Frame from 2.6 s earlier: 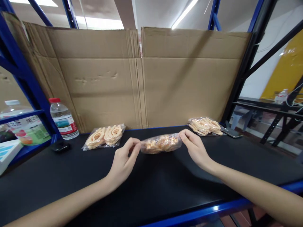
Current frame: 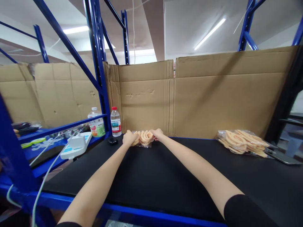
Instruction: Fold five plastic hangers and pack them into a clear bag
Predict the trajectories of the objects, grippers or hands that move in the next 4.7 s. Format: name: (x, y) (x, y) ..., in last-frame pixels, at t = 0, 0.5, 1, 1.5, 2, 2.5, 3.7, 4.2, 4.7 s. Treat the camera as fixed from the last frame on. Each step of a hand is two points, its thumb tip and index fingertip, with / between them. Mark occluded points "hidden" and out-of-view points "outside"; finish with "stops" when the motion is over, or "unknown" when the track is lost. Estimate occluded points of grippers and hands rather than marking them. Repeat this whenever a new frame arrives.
clear bag of folded peach hangers: (143, 137) (141, 137) (150, 134) (177, 139) (179, 160) (179, 161) (180, 148) (174, 145) (168, 143)
left hand: (136, 133)/(133, 132) (134, 131)/(131, 130) (146, 129)/(146, 129) (170, 151)/(174, 143) (173, 150)/(171, 151) (165, 151)/(162, 149) (173, 128)/(171, 128) (165, 124)/(163, 128) (158, 123)/(155, 129)

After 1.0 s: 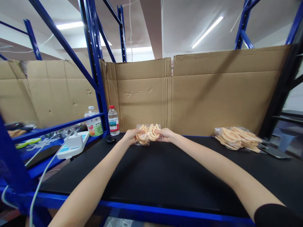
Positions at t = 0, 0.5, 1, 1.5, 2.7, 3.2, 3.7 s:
clear bag of folded peach hangers: (148, 133) (174, 138) (177, 158) (177, 159) (177, 146) (171, 144) (165, 142)
left hand: (144, 127)/(144, 128) (168, 149)/(171, 141) (171, 148)/(169, 149) (163, 150)/(160, 148) (171, 126)/(169, 127) (162, 122)/(161, 127) (155, 122)/(153, 128)
right hand: (154, 128)/(153, 130) (176, 144)/(177, 139) (194, 135)/(190, 133) unknown

